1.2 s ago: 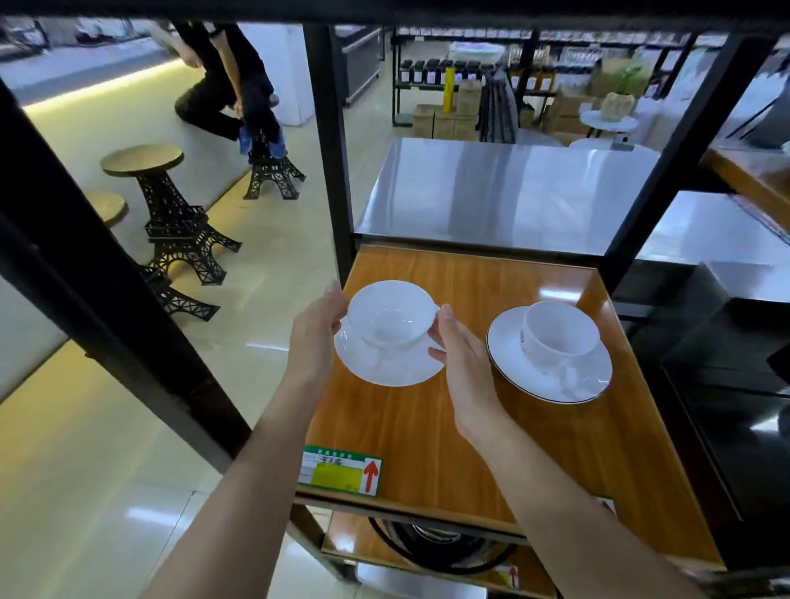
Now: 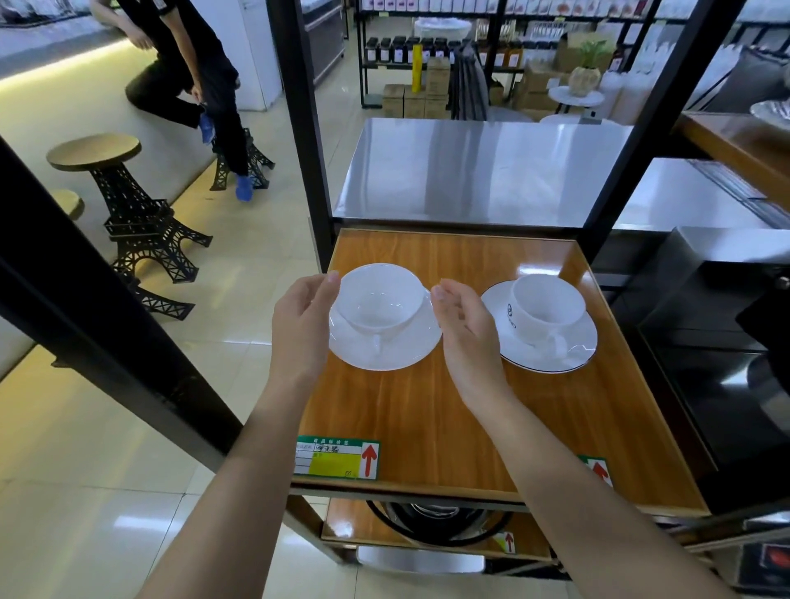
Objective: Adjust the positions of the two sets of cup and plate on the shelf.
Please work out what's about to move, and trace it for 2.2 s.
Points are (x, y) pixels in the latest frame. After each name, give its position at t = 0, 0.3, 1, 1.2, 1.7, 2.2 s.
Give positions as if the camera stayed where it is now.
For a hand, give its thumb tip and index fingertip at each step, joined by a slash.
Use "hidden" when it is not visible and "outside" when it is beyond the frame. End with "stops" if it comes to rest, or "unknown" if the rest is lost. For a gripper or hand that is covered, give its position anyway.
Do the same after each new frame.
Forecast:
small white cup with dark-rimmed saucer: (542, 320) (542, 320) (538, 320) (538, 319) (529, 320) (523, 318)
left hand: (334, 272)/(347, 275) (434, 252)/(417, 237) (499, 337)/(469, 317) (499, 337)/(473, 320) (486, 338)/(465, 321) (481, 335)/(458, 317)
right hand: (433, 287)/(433, 275) (508, 264)/(506, 254) (578, 328)/(589, 320) (570, 336)/(581, 322) (562, 338)/(567, 325) (559, 338)/(562, 319)

